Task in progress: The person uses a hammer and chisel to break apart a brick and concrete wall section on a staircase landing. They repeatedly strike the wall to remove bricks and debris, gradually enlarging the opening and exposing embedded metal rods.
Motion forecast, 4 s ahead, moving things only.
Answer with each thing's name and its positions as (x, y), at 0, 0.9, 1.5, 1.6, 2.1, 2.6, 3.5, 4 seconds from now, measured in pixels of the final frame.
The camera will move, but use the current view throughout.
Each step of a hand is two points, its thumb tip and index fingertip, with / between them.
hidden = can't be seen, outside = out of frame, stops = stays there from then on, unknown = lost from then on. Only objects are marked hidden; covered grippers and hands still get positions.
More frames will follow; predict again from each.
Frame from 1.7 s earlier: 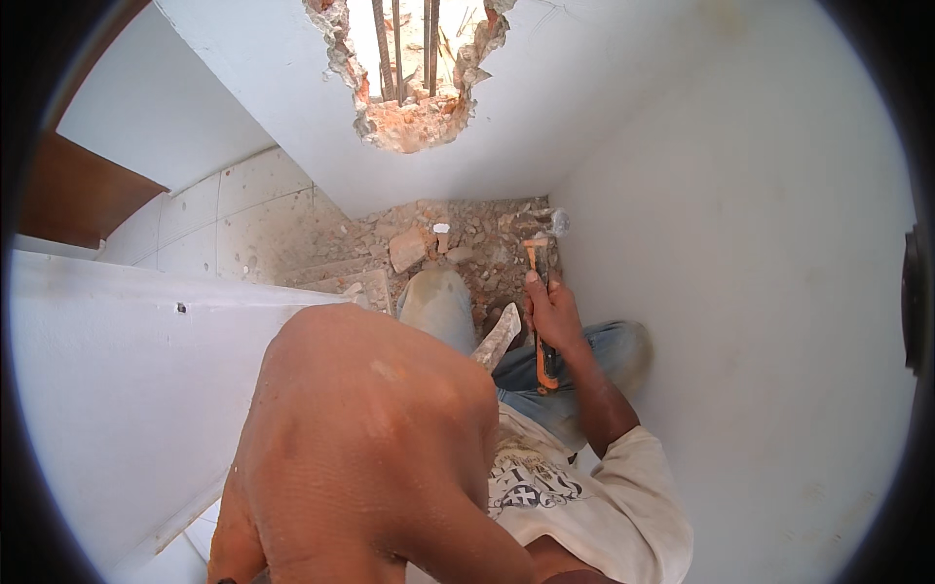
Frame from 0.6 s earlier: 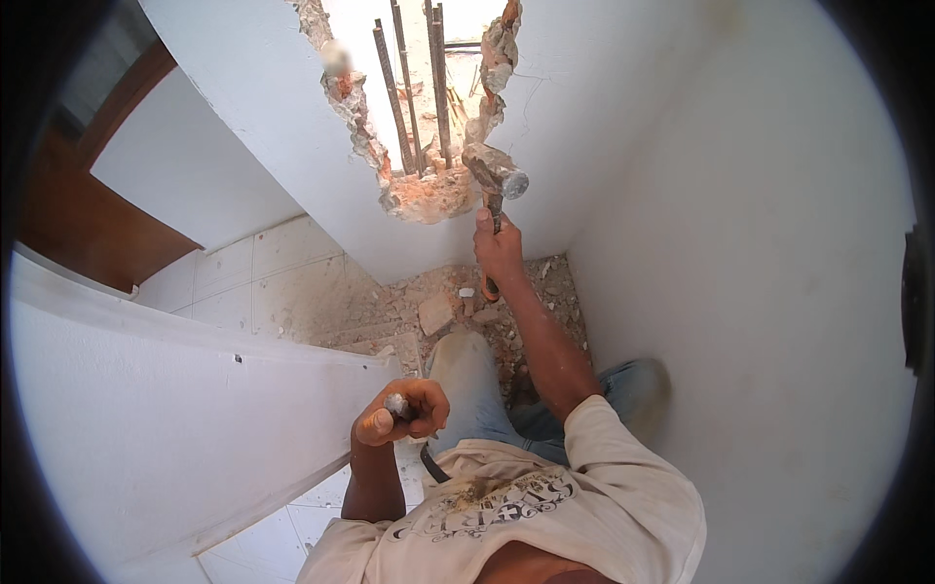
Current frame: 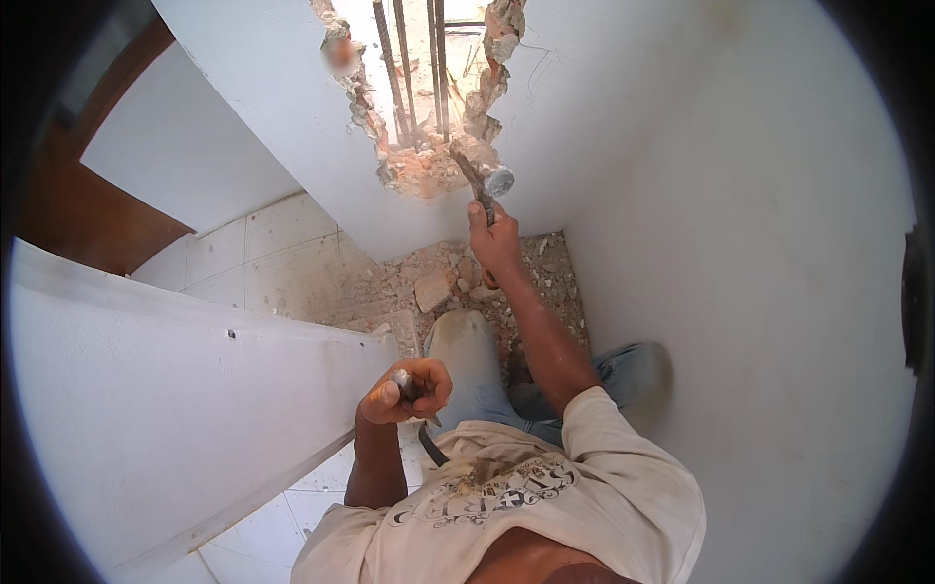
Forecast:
hammer: (484, 201) (510, 244) (510, 298) (513, 309) (492, 276) (520, 338) (515, 291) (584, 474)
steel chisel: (408, 388) (433, 392) (440, 394) (437, 390) (450, 383) (437, 368) (448, 324) (457, 497)
left hand: (383, 389)/(443, 397) (432, 396)/(460, 407) (449, 391)/(446, 408) (443, 388)/(440, 408) (471, 384)/(457, 397) (455, 377)/(450, 389) (473, 320)/(457, 347) (469, 513)/(444, 521)
right hand: (471, 202)/(474, 210) (484, 221)/(476, 226) (477, 289)/(479, 282) (480, 270)/(483, 260) (479, 275)/(487, 293) (519, 319)/(512, 320) (511, 270)/(514, 272) (588, 439)/(589, 446)

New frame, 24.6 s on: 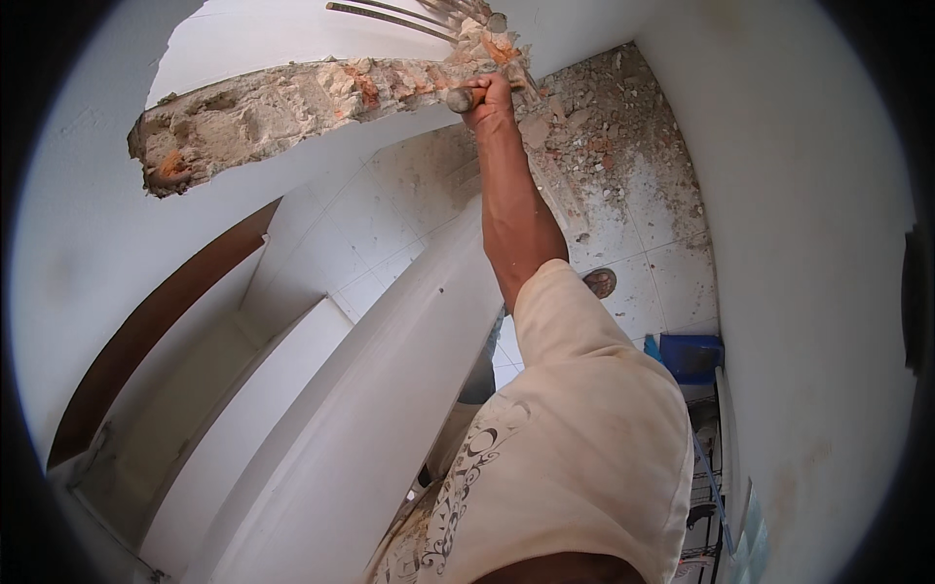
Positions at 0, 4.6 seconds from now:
hammer: (473, 95) (613, 341)
right hand: (505, 99)/(506, 104) (620, 328)/(624, 329)

